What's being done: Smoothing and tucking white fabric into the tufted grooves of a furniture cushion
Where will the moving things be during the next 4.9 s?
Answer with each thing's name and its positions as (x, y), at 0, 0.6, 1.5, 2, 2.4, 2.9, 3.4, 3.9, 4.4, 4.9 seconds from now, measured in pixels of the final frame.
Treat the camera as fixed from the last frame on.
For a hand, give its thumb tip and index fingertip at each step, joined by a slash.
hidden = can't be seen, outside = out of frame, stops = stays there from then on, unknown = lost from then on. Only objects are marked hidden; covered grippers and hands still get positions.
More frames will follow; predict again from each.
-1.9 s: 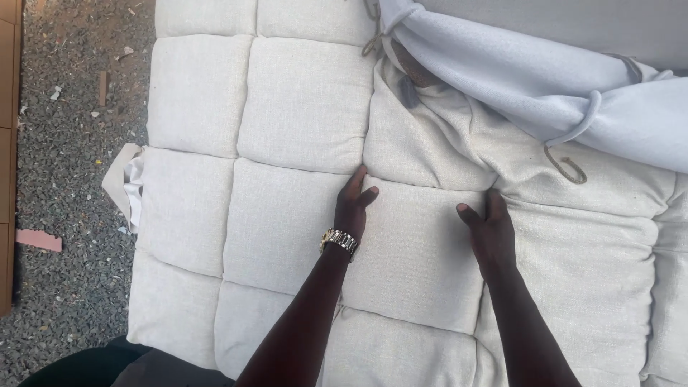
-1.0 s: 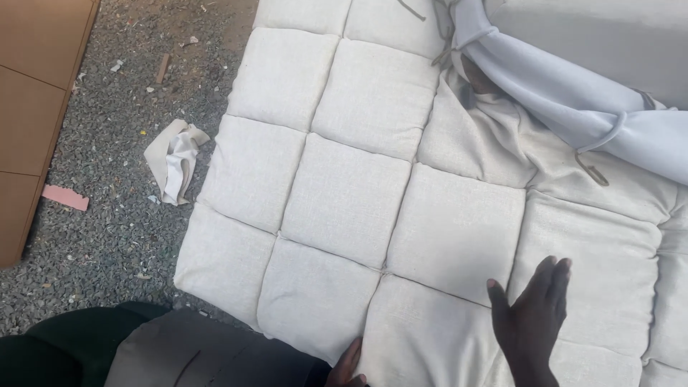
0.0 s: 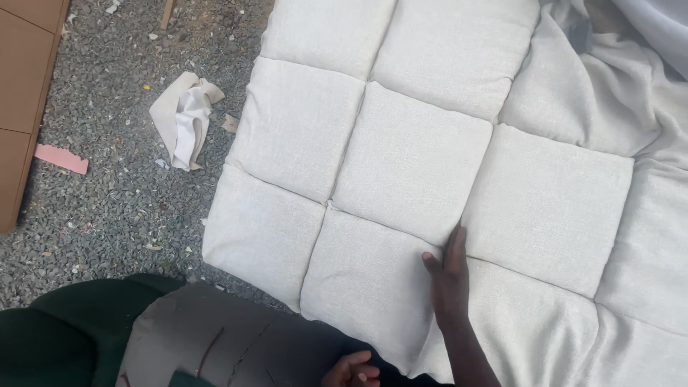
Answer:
white tufted cushion fabric: (548, 199) (538, 202) (545, 197) (538, 202) (554, 201) (579, 195) (577, 195) (581, 194) (561, 200) (557, 196)
left hand: (364, 372)/(366, 354) outside/(399, 378) (577, 227)/(527, 157) (577, 224)/(518, 154) (563, 224)/(509, 157) (555, 226)/(503, 159) (573, 227)/(528, 156) (572, 225)/(520, 156) (578, 222)/(518, 155) (571, 226)/(523, 156)
right hand: (428, 256)/(464, 227) (406, 353)/(434, 320) (580, 335)/(618, 292) (589, 331)/(582, 308) (566, 324)/(592, 297) outside outside outside outside outside

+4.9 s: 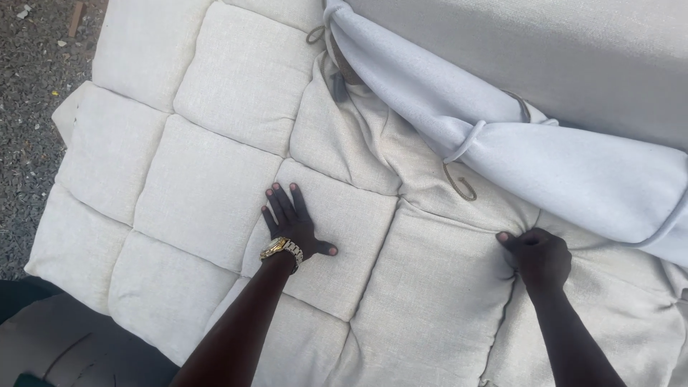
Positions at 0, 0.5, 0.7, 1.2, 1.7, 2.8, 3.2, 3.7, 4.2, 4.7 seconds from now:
left hand: (340, 252)/(290, 186) (447, 232)/(453, 195) (448, 213)/(455, 197) (424, 224)/(425, 212) (420, 217)/(422, 210) (424, 215)/(426, 200) (421, 212)/(427, 193) (412, 215)/(414, 211) (407, 215)/(418, 198) (425, 210)/(423, 208)
right hand: (500, 234)/(515, 248) (526, 234)/(542, 215) (500, 219)/(502, 217) (492, 234)/(495, 221) (470, 242)/(466, 236) (427, 249)/(430, 212) (430, 225)/(432, 196) (436, 230)/(434, 203) (432, 251)/(422, 203) (432, 221)/(427, 200)

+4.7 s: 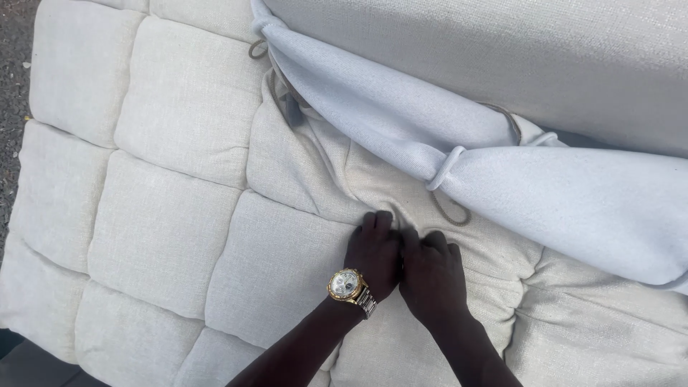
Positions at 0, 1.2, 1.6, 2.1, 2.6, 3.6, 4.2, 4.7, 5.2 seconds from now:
white tufted cushion fabric: (331, 258) (337, 262) (347, 266) (344, 264) (358, 268) (339, 253) (329, 251) (343, 267) (339, 278)
left hand: (402, 248)/(399, 244) (388, 288)/(421, 257) (428, 289)/(458, 264) (439, 288)/(454, 262) (483, 305)/(511, 289) (396, 245)/(400, 236) (411, 262)/(406, 237) (390, 298)/(373, 257) (378, 355)/(362, 300)
right hand: (410, 261)/(404, 236) (462, 315)/(460, 270) (465, 306)/(459, 266) (461, 316)/(460, 267) (523, 326)/(517, 285) (394, 262)/(406, 246) (428, 256)/(455, 258) (488, 335)/(530, 307) outside/(500, 366)

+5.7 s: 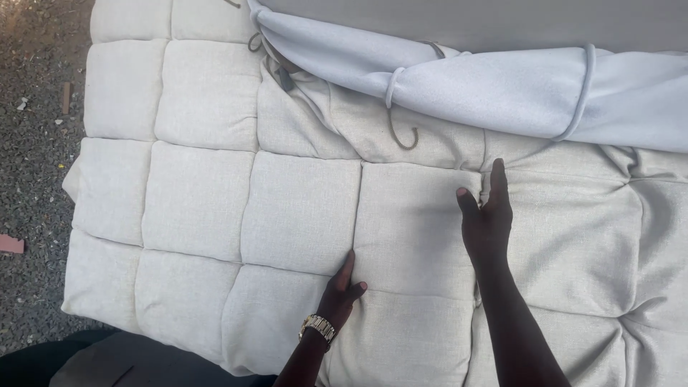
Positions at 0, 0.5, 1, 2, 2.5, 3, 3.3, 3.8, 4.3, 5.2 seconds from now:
left hand: (366, 283)/(351, 250) (372, 299)/(349, 251) (397, 312)/(407, 289) (449, 303)/(444, 303) (465, 302)/(465, 295) (464, 311)/(464, 306) (468, 309)/(462, 302) (462, 304)/(459, 298) (351, 318)/(353, 315) (436, 296)/(430, 294)
right hand: (462, 189)/(501, 162) (424, 316)/(426, 295) (430, 299)/(430, 304) (482, 308)/(469, 293) (481, 293)/(471, 292) (474, 302)/(473, 281) (444, 192)/(472, 172) (470, 258)/(466, 260) (442, 344)/(451, 314) (475, 327)/(468, 325)

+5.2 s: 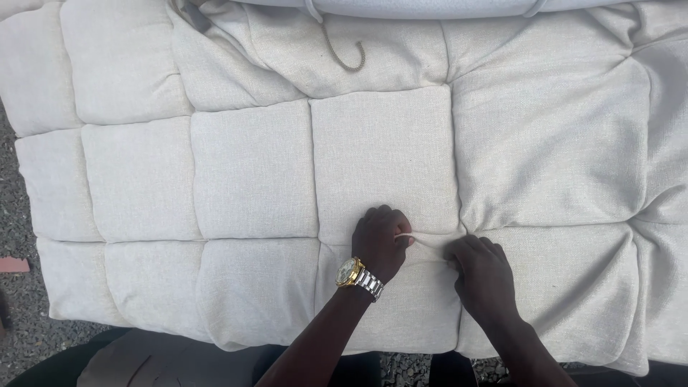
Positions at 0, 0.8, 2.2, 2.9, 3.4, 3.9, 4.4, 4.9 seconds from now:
white tufted cushion fabric: (285, 135) (288, 136) (285, 136) (270, 144) (281, 142) (274, 143) stops
left hand: (412, 239)/(404, 237) (412, 222)/(408, 215) (391, 273)/(403, 245) (346, 249)/(335, 243) (340, 283)/(330, 300) (329, 292)/(326, 320) (326, 302)/(308, 307) (329, 238)/(323, 229)
right hand: (461, 265)/(452, 265) (449, 285)/(430, 249) (421, 267)/(421, 248) (370, 312)/(367, 267) (417, 279)/(443, 304) (435, 312)/(469, 329) (443, 284)/(444, 286) (355, 233)/(356, 230)

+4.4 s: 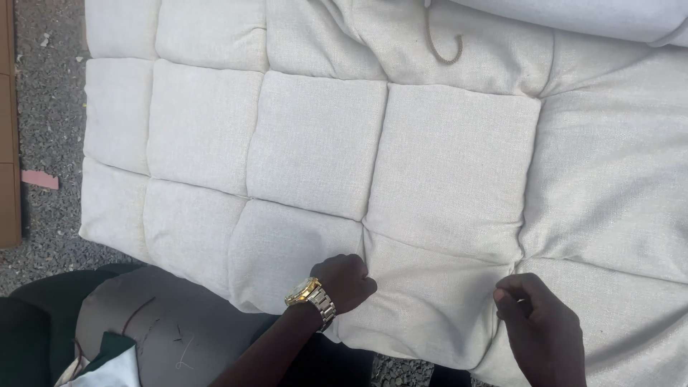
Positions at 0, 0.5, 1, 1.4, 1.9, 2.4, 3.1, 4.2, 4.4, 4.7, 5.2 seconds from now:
left hand: (364, 285)/(348, 285) (381, 223)/(375, 213) (367, 233)/(364, 235) (354, 243)/(365, 225) (366, 234)/(366, 232) (345, 247)/(354, 223) (367, 258)/(382, 230) (406, 245)/(401, 238) (391, 245)/(404, 226) (408, 266)/(427, 233) (427, 258)/(433, 241)
right hand: (501, 296)/(498, 299) (409, 224)/(411, 221) (415, 233)/(410, 231) (371, 270)/(377, 228) (375, 244)/(372, 231) (364, 264)/(358, 217) (414, 290)/(427, 240) (401, 250)/(399, 243) (419, 277)/(422, 226) (438, 290)/(449, 237) (448, 269)/(451, 239)

